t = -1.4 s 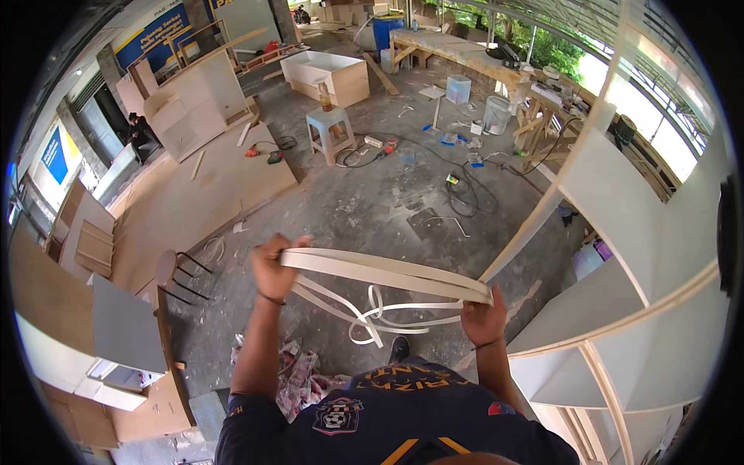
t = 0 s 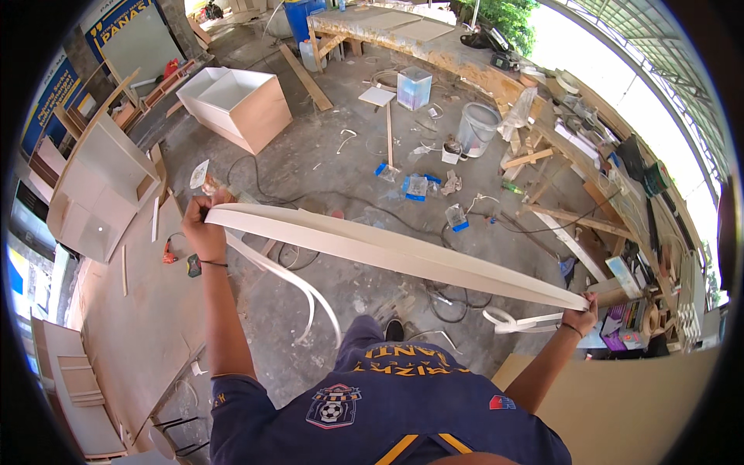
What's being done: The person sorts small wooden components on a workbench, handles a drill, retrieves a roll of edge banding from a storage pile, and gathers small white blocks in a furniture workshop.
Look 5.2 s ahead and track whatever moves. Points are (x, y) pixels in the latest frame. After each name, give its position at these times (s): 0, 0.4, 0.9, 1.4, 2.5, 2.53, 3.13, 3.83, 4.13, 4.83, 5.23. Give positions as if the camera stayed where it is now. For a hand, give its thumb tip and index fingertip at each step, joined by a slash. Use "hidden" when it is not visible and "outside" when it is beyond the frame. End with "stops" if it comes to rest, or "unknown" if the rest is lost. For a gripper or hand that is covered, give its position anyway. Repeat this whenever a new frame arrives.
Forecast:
white edge banding strips: (393, 252) (363, 141) (358, 69) (354, 46) (353, 27) (352, 26) (347, 7) (337, 10) (331, 12) (318, 10) (314, 6)
left hand: (220, 192)/(213, 211) (248, 103)/(242, 114) (241, 52)/(231, 51) (260, 60)/(261, 58) (305, 34)/(305, 31) (305, 32)/(305, 29) (286, 10)/(287, 9) (316, 23)/(312, 19) (328, 23)/(326, 23) (282, 37)/(281, 36) (275, 18)/(273, 18)
right hand: (594, 298)/(594, 294) (555, 191)/(553, 188) (521, 127)/(518, 122) (485, 44)/(484, 42) (451, 14)/(447, 11) (449, 13)/(445, 10) (451, 14)/(448, 12) outside outside/(335, 1) outside outside

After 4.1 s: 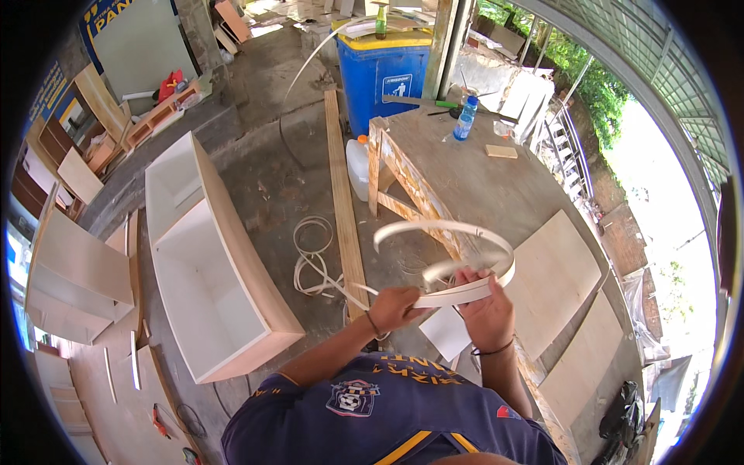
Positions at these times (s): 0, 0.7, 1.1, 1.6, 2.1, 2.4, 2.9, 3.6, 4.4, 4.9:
white edge banding strips: (448, 296) (408, 258) (397, 195) (472, 131) (427, 123) (447, 126) (412, 99) (376, 68) (408, 141) (412, 166)
left hand: (421, 312)/(417, 298) (282, 254)/(280, 249) (266, 165)/(259, 165) (360, 120)/(362, 108) (367, 102)/(369, 94) (364, 102)/(367, 95) (343, 85)/(340, 82) (288, 71)/(279, 71) (357, 38)/(349, 28) (347, 39)/(335, 31)
right hand: (496, 277)/(484, 275) (581, 228)/(572, 224) (554, 202)/(546, 193) (608, 184)/(605, 173) (568, 196)/(575, 196) (551, 165)/(552, 174) (535, 180)/(550, 167) (499, 134)/(506, 137) (486, 168)/(479, 167) (486, 206)/(475, 210)

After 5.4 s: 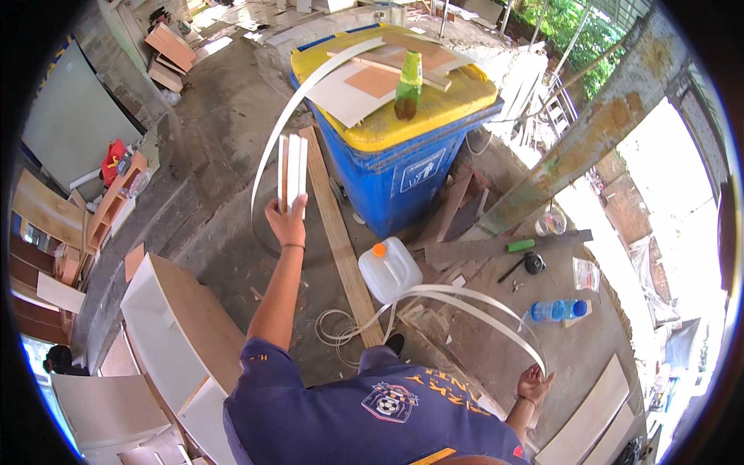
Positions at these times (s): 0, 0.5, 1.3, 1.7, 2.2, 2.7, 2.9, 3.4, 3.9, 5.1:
white edge banding strips: (465, 300) (478, 308) (537, 343) (532, 364) (507, 378) (425, 319) (375, 309) (331, 301) (353, 284) (338, 283)
bunch of small white wooden blocks: (292, 172) (422, 322) (488, 365) (508, 373) (500, 370) stops
green plastic bottle: (408, 85) (408, 85) (408, 85) (408, 85) (408, 85) (408, 85) (408, 85) (408, 85) (409, 101) (415, 85)
left hand: (306, 197)/(283, 201) (406, 341)/(396, 319) (470, 373)/(481, 351) (492, 374)/(501, 358) (480, 350)/(478, 339) (392, 312)/(391, 306) (323, 306)/(319, 302) (309, 288)/(301, 286) (338, 266)/(329, 254) (322, 274)/(311, 262)
right hand: (555, 371)/(542, 365) (551, 370)/(540, 362) (590, 372)/(582, 363) (583, 387)/(576, 378) (560, 387)/(542, 374) (518, 367)/(500, 324) (479, 288)/(470, 277) (450, 68)/(437, 36) (423, 52)/(426, 47) (419, 47)/(431, 42)

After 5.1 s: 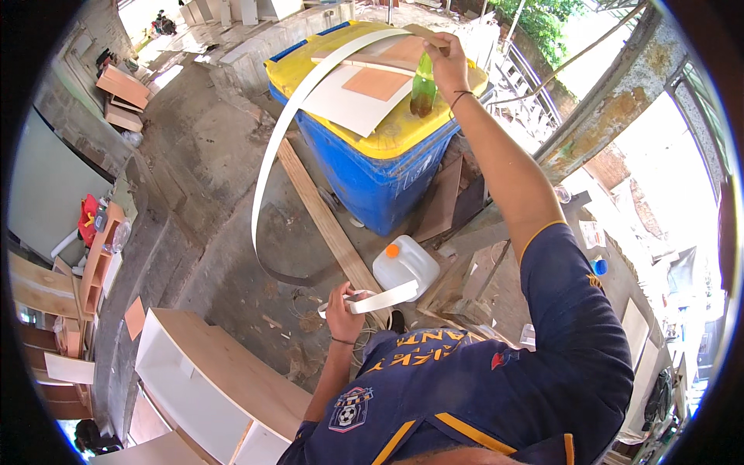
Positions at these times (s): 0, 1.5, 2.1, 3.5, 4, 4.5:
white edge banding strips: (384, 299) (441, 305) (434, 309) (439, 297) (432, 289) (412, 295)
green plastic bottle: (423, 84) (420, 280) (406, 290) (422, 274) (420, 279) (439, 158)
small grey laminate piece: hidden hidden (468, 230) (467, 225) (437, 261) (461, 96)
left hand: (364, 294)/(350, 284) (436, 294)/(425, 272) (424, 303)/(414, 281) (428, 290)/(421, 271) (432, 285)/(425, 265) (402, 288)/(381, 260)
right hand: (426, 44)/(435, 38) (518, 266)/(527, 254) (470, 238)/(470, 236) (485, 246)/(482, 235) (457, 275)/(458, 245) (449, 125)/(453, 119)

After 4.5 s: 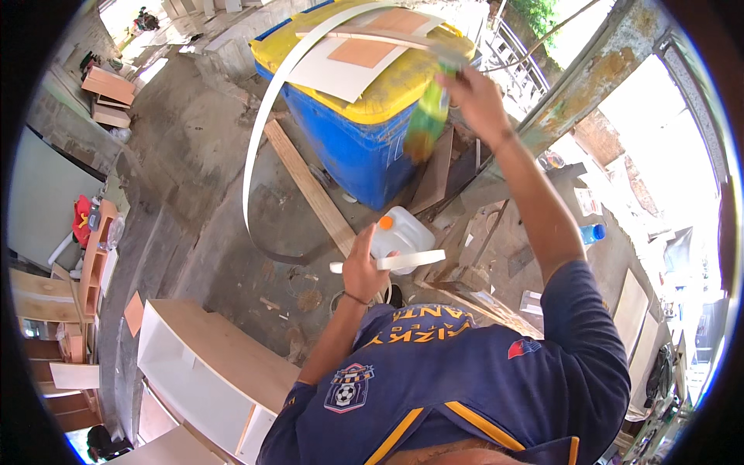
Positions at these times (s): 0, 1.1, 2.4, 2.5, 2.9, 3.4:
white edge banding strips: (407, 260) (438, 268) (536, 445) (536, 449) (542, 449) (530, 438)
green plastic bottle: (428, 116) (445, 38) hidden hidden hidden hidden
left hand: (396, 254)/(374, 225) (425, 255)/(417, 238) (541, 432)/(538, 428) (542, 439)/(539, 435) (547, 444)/(543, 442) (530, 438)/(532, 432)
right hand: (437, 83)/(440, 79) (449, 236)/(446, 227) (525, 462)/(529, 459) (525, 464)/(529, 461) outside (400, 448)/(398, 445)

